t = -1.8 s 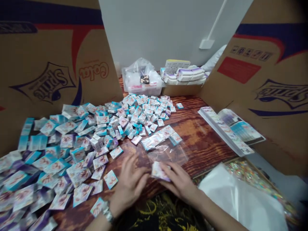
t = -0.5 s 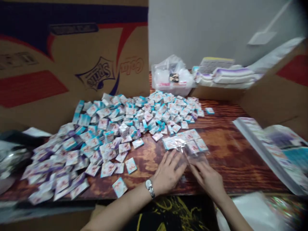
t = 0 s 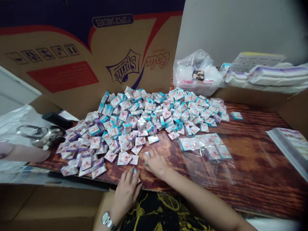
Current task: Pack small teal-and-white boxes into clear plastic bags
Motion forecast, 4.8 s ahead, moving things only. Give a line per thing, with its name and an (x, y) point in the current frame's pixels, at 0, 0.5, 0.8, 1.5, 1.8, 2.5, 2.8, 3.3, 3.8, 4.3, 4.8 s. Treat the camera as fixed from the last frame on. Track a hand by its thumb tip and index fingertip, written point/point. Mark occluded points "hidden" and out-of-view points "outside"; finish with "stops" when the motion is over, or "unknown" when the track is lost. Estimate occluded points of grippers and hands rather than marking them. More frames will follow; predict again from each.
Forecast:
small teal-and-white box: (136, 175) (150, 173) (149, 171) (188, 180) (217, 179) (206, 154) stops
small teal-and-white box: (147, 156) (154, 147) (149, 168) (189, 176) (219, 176) (206, 153) stops
small purple-and-white box: (134, 160) (134, 160) (134, 160) (134, 160) (134, 160) (134, 160) (134, 160) (134, 160) (137, 165) (153, 159) (158, 161)
small purple-and-white box: (141, 141) (141, 141) (141, 141) (141, 141) (141, 141) (141, 141) (141, 141) (139, 141) (142, 144) (144, 146) (144, 146)
small purple-and-white box: (126, 158) (126, 158) (126, 158) (126, 158) (126, 158) (126, 158) (126, 158) (128, 161) (130, 163) (137, 164) (137, 164)
left hand: (139, 182)/(140, 171) (151, 178)/(150, 163) (150, 178)/(145, 159) (165, 178)/(169, 168) (202, 181)/(206, 169) (197, 175)/(201, 163) (199, 179)/(203, 166) (132, 161)/(132, 151) (133, 169)/(134, 156) (153, 166)/(147, 149) (154, 171)/(153, 155)
right hand: (146, 164)/(144, 155) (157, 149)/(148, 143) (153, 175)/(146, 162) (188, 190)/(186, 170) (216, 185)/(218, 170) (203, 175)/(200, 169) (204, 171)/(201, 169) (144, 147)/(135, 142) (141, 155)/(133, 150) (154, 165)/(149, 153) (160, 170)/(154, 161)

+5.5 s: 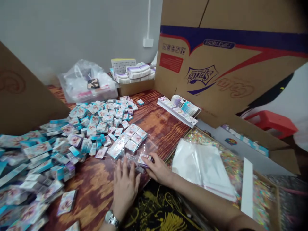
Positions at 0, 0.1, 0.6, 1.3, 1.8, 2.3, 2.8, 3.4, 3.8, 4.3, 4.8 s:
small purple-and-white box: (147, 159) (140, 160) (128, 152) (124, 152) stops
small purple-and-white box: (67, 202) (67, 202) (67, 202) (67, 202) (63, 201) outside (63, 223) (75, 221) (74, 222) (137, 165) (130, 165)
small purple-and-white box: (73, 228) (73, 228) (73, 228) (73, 228) (79, 227) outside (76, 217) (86, 216) (83, 219) (141, 165) (134, 165)
left hand: (139, 173)/(138, 160) (135, 173)/(133, 159) (129, 174)/(129, 159) (120, 189)/(121, 170) outside/(72, 227) outside outside outside/(69, 225) outside/(72, 218) (137, 181)/(133, 169) (135, 180)/(132, 171)
right hand: (149, 169)/(143, 157) (144, 169)/(137, 159) (133, 161)/(127, 153) (133, 165)/(128, 163) (69, 203)/(59, 208) (82, 227)/outside (75, 225)/(59, 215) (91, 220)/(78, 217) (89, 215)/(74, 220) (145, 169)/(138, 160) (137, 168)/(129, 161)

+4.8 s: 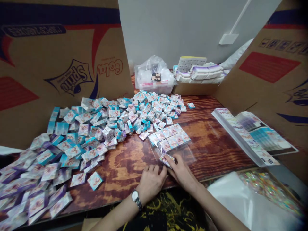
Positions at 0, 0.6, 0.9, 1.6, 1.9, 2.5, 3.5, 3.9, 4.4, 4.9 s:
clear plastic bag: (172, 144) (172, 144) (172, 144) (171, 145) (171, 145) (169, 145) stops
small purple-and-white box: (167, 160) (160, 157) (158, 154) (156, 150) (155, 147) stops
small purple-and-white box: (166, 162) (160, 159) (158, 156) hidden hidden hidden hidden hidden hidden hidden
left hand: (164, 176)/(164, 167) (155, 168)/(159, 167) (154, 170)/(158, 170) (153, 169)/(156, 169) (153, 170)/(157, 169) (150, 169)/(154, 170) (146, 175)/(155, 170) (149, 175)/(150, 168) (149, 170)/(155, 167) (149, 167)/(154, 165)
right hand: (169, 166)/(165, 156) (162, 163)/(161, 151) (160, 162)/(159, 151) (163, 161)/(159, 155) (160, 157)/(164, 158) (166, 158)/(165, 156) (196, 159)/(189, 156) (184, 165)/(178, 160) (197, 156)/(189, 154) (194, 151)/(186, 149)

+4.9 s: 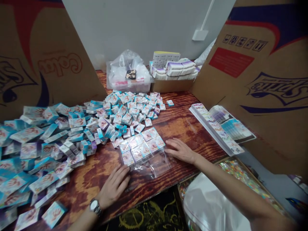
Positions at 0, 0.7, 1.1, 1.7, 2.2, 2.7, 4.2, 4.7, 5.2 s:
left hand: (124, 181)/(130, 176) (123, 180)/(129, 177) (121, 180)/(127, 178) (119, 181)/(125, 179) (120, 179)/(124, 178) (118, 166)/(120, 170) (121, 157)/(119, 161) (119, 156)/(119, 154) (115, 152)/(118, 151)
right hand: (172, 152)/(165, 152) (168, 155)/(162, 155) (172, 151)/(169, 150) (167, 157)/(165, 159) (166, 154)/(162, 154) (161, 146)/(160, 148) (161, 140)/(161, 144) (159, 145)/(160, 141) (166, 138)/(162, 136)

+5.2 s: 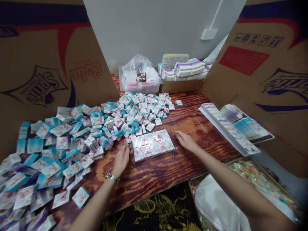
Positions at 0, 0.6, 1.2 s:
clear plastic bag: (153, 145) (151, 157) (148, 162)
left hand: (130, 147)/(132, 147) (134, 167)/(126, 153) (127, 166)/(128, 157)
right hand: (176, 137)/(172, 134) (169, 157)/(168, 141) (166, 154)/(166, 139)

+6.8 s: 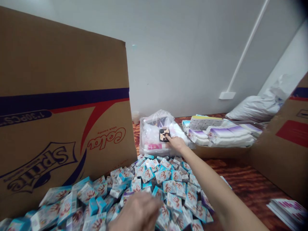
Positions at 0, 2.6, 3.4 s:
left hand: (157, 199)/(162, 195) (94, 218)/(99, 193) (159, 151)/(159, 150)

